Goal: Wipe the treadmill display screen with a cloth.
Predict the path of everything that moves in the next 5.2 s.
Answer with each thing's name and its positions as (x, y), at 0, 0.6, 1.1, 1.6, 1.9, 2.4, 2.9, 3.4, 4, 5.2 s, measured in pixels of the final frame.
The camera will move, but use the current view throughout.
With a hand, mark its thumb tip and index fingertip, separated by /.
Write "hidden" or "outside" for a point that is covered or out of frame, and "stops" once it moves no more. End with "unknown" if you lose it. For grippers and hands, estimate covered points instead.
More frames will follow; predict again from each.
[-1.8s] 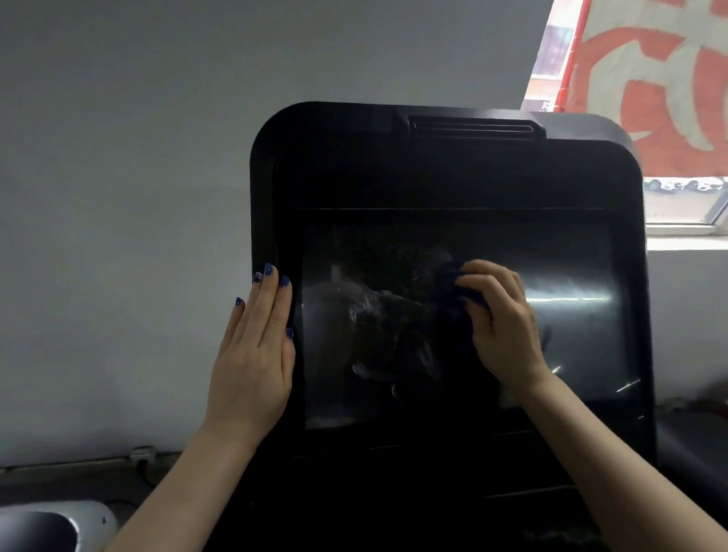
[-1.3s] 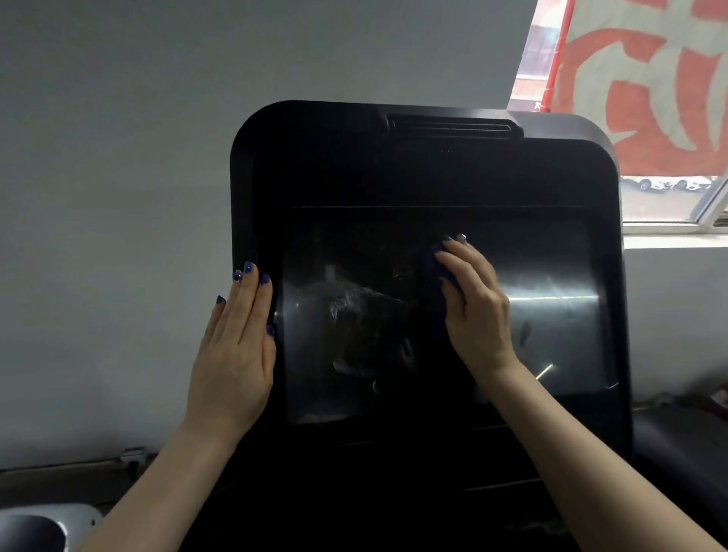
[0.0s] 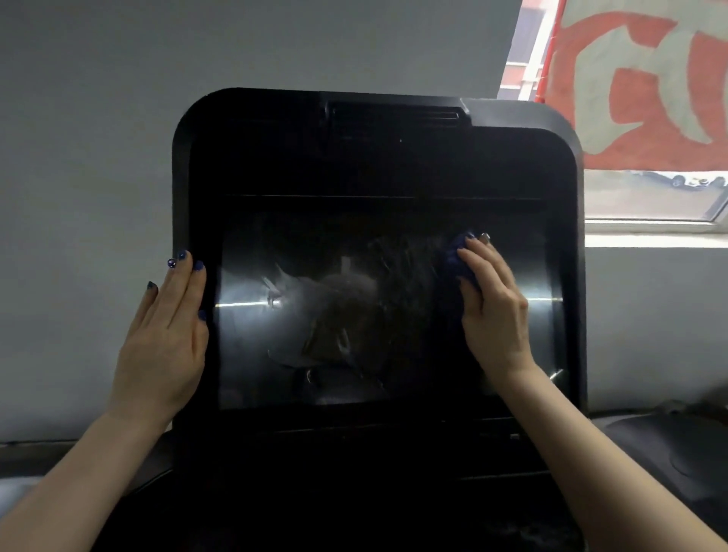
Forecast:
dark blue cloth: (458, 264) (464, 290) (481, 271) (506, 283) (523, 291) (528, 294) (531, 323) (498, 321) (458, 290) (408, 325)
left hand: (193, 312)/(192, 265) (221, 327)/(225, 277) (244, 332)/(250, 288) (244, 333)/(252, 289) (243, 334)/(252, 290) (245, 335)/(253, 290) (244, 336)/(251, 288) (245, 337)/(251, 289) (247, 335)/(253, 289) (229, 356)/(240, 307)
right hand: (467, 278)/(463, 251) (458, 308)/(471, 274) (490, 291)/(484, 258) (518, 300)/(514, 269) (531, 310)/(528, 279) (538, 314)/(539, 283) (530, 345)/(535, 315) (496, 338)/(502, 312) (463, 306)/(463, 280) (411, 343)/(408, 315)

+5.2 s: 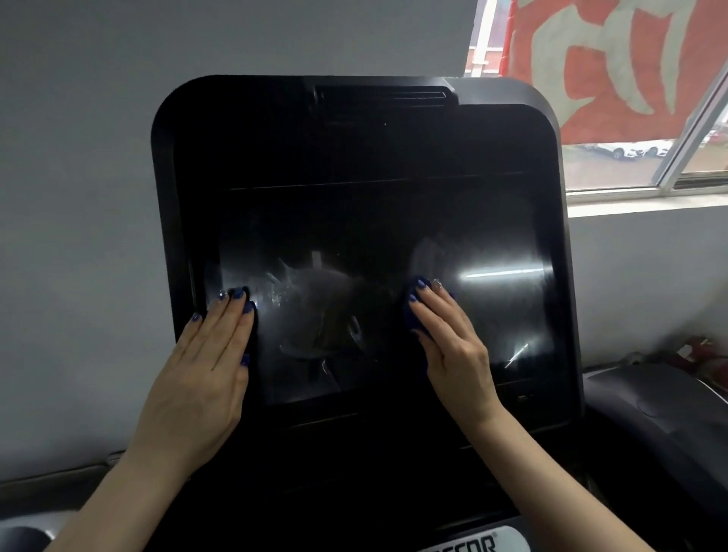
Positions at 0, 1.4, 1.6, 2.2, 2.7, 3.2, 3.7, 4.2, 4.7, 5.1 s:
dark blue cloth: (415, 305) (352, 275) (348, 303) (315, 280) (288, 280) (283, 301) (256, 288) (235, 282) (220, 288) (226, 356)
left hand: (241, 356)/(245, 305) (225, 370)/(231, 320) (224, 371)/(232, 321) (223, 374)/(233, 323) (208, 385)/(224, 333) (208, 385)/(225, 333) (203, 386)/(223, 336) (203, 396)/(212, 344) (198, 415)/(202, 360) (199, 416)/(200, 363)
right hand: (420, 323)/(414, 295) (355, 289)/(350, 260) (353, 319)/(347, 290) (319, 300)/(312, 270) (291, 298)/(288, 268) (286, 318)/(283, 289) (260, 303)/(258, 275) (244, 302)/(236, 274) (228, 311)/(220, 283) (237, 379)/(222, 349)

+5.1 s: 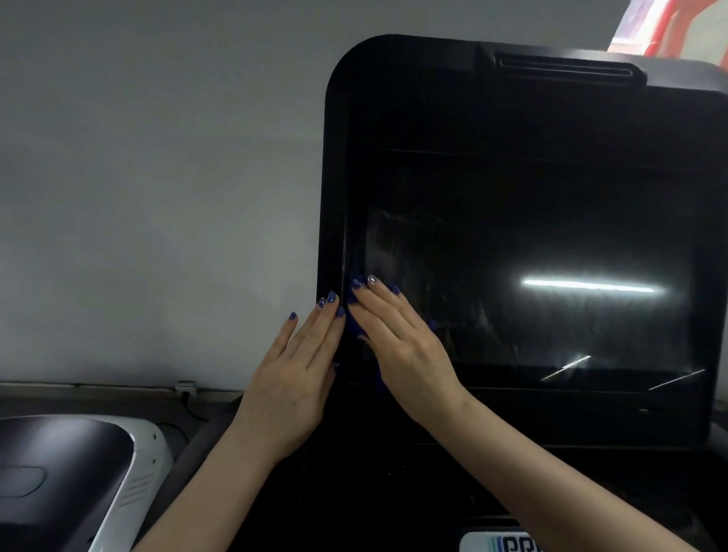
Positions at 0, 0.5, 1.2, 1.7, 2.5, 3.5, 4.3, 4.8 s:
dark blue cloth: (359, 307) (378, 297) (413, 270) (441, 294) (473, 293) (527, 311) (571, 314) (608, 294)
left hand: (330, 356)/(335, 309) (331, 357)/(337, 307) (338, 363)/(352, 314) (351, 377)/(371, 329) (349, 377)/(370, 329) (347, 378)/(369, 328) (419, 393)/(433, 347) (443, 398)/(455, 351)
right hand: (368, 330)/(355, 300) (386, 322)/(375, 291) (420, 295)/(416, 262) (445, 317)/(441, 285) (477, 318)/(471, 285) (534, 327)/(525, 306) (575, 333)/(573, 306) (609, 314)/(610, 287)

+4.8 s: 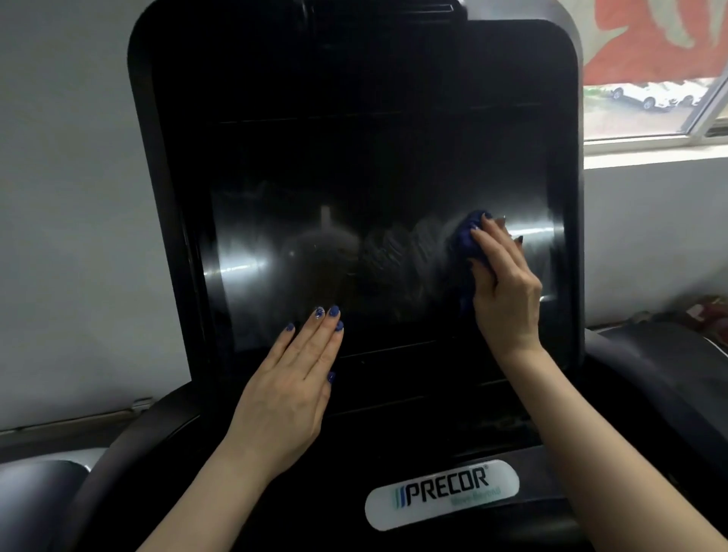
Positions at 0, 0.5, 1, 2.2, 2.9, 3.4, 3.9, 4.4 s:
dark blue cloth: (473, 239) (496, 239) (537, 263) (493, 292) (439, 299) (416, 304) (368, 311) (361, 321)
left hand: (326, 372)/(334, 323) (364, 371)/(371, 322) (364, 370)/(372, 323) (350, 380)/(360, 332) (321, 385)/(331, 334) (322, 384)/(331, 334) (248, 395)/(256, 343) (235, 395)/(243, 342)
right hand: (476, 258)/(474, 232) (504, 259)/(503, 232) (542, 282)/(540, 254) (492, 312)/(487, 286) (440, 320)/(433, 293) (419, 324)/(408, 299) (375, 338)/(361, 313) (368, 346)/(355, 322)

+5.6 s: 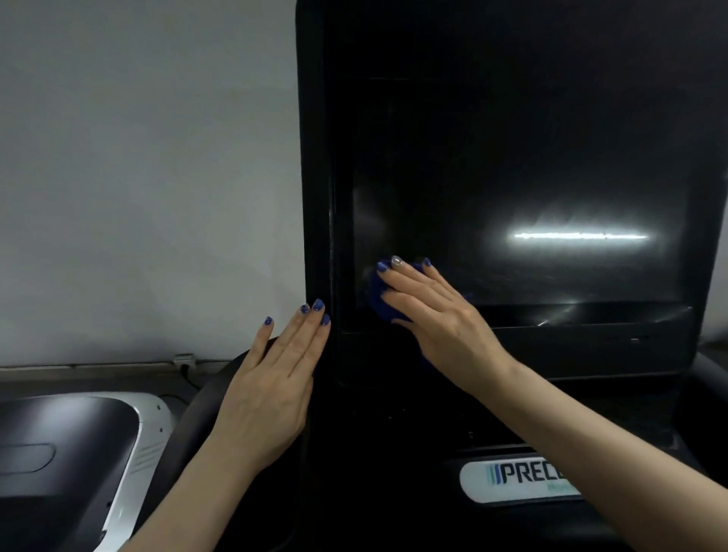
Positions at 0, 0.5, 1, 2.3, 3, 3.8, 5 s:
dark blue cloth: (387, 290) (358, 301) (366, 340) (352, 355) (409, 350) (461, 350) (524, 348)
left hand: (304, 365)/(320, 313) (302, 366)/(321, 315) (322, 384)/(321, 329) (308, 385)/(322, 330) (319, 389)/(335, 334) (353, 387)/(364, 339) (417, 381)/(432, 333)
right hand: (395, 314)/(384, 290) (368, 322)/(356, 299) (371, 361)/(363, 336) (354, 370)/(350, 342) (406, 363)/(405, 335) (461, 361)/(460, 333) (523, 358)/(522, 335)

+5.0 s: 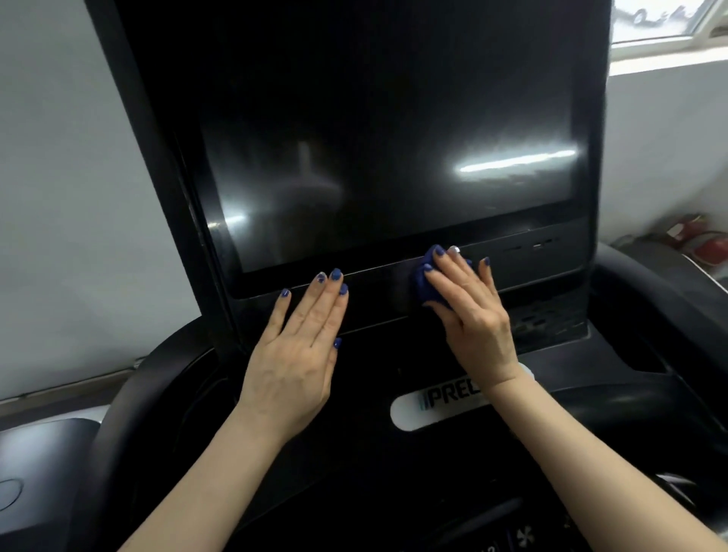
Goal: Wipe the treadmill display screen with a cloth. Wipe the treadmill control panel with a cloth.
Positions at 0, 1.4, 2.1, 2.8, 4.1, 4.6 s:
dark blue cloth: (432, 278) (486, 262) (538, 252) (593, 238) (598, 173) (595, 130)
left hand: (330, 334)/(335, 283) (390, 317)/(398, 268) (417, 303)/(426, 257) (433, 297)/(447, 248) (573, 111)/(615, 70) (566, 98)/(615, 55)
right hand: (432, 288)/(429, 265) (479, 276)/(482, 250) (536, 268)/(537, 244) (596, 250)/(597, 227) (601, 176)/(602, 160) (590, 135)/(604, 112)

